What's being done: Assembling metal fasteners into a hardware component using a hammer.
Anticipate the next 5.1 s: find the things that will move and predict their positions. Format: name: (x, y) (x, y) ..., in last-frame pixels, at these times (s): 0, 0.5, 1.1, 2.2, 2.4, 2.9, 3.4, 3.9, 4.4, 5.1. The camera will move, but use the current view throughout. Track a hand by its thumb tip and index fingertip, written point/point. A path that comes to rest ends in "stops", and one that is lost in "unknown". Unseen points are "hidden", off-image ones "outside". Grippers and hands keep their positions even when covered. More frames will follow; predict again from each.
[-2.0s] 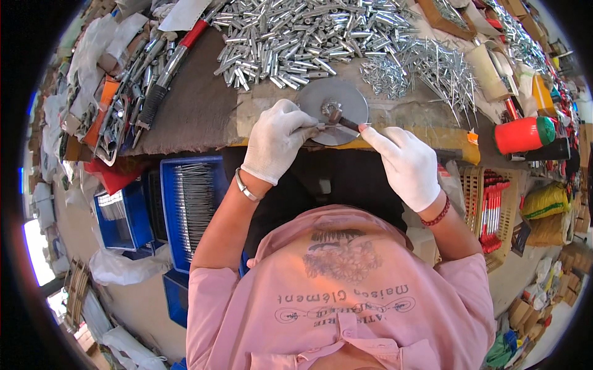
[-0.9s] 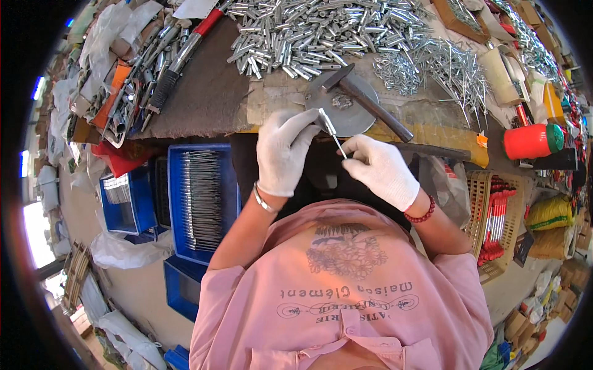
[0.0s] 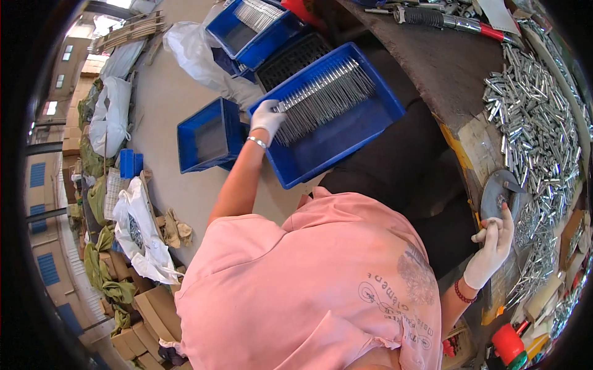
short silver metal sleeve: hidden hidden hidden (469, 124) (474, 153) (486, 188) (482, 193) (477, 192) (474, 195) (471, 196)
thin silver metal rod: hidden hidden hidden hidden (515, 245) (489, 210) (487, 204) (484, 204) (479, 205) (474, 205)
left hand: (282, 115)/(275, 103) (260, 112)/(261, 110) (406, 70)/(403, 62) (468, 129)/(473, 127) (475, 157)/(479, 157) (481, 190)/(486, 185) (480, 189)/(484, 184) (472, 189)/(477, 184) (468, 191)/(474, 190) (469, 197)/(472, 195)
right hand: (493, 221)/(502, 201) (493, 222)/(499, 204) (483, 226)/(488, 209) (518, 265)/(517, 264) (515, 250)/(521, 244) (491, 223)/(492, 221) (490, 221)/(490, 219) (488, 221)/(487, 217) (488, 223)/(490, 216) (509, 227)/(510, 227)

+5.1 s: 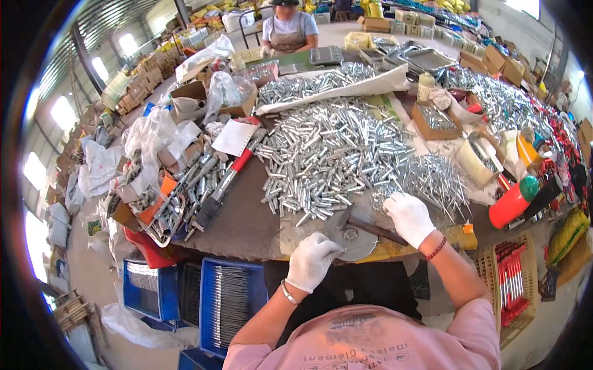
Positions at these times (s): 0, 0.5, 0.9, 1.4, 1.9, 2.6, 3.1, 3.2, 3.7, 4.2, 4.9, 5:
small dark hammer: (368, 228) (368, 228) (368, 228) (368, 228) (363, 217) (355, 239) (356, 236) (358, 237) (367, 230) (365, 236) (365, 222) (365, 222)
thin silver metal rod: (346, 251) hidden hidden hidden (349, 243) (351, 244) (352, 244) (352, 244) (353, 240) (353, 247) (351, 257) (351, 255)
left hand: (338, 253)/(337, 251) (336, 247)/(335, 243) (335, 250)/(334, 244) (338, 248)/(336, 244) (336, 248)/(335, 245) (337, 248)/(334, 244) (337, 249)/(336, 244) (337, 250)/(336, 244) (335, 247)/(334, 243) (332, 252)/(333, 249) (335, 249)/(336, 239) (335, 247)/(337, 237)
right hand: (388, 213)/(388, 213) (345, 241)/(331, 224) (345, 242)/(333, 229) (347, 247)/(332, 232) (373, 226)/(369, 211) (374, 249)/(362, 235) (374, 250)/(363, 233) (375, 251)/(365, 235) (382, 245)/(375, 224) (376, 248)/(366, 231) (360, 264)/(361, 260) (358, 264)/(358, 260)

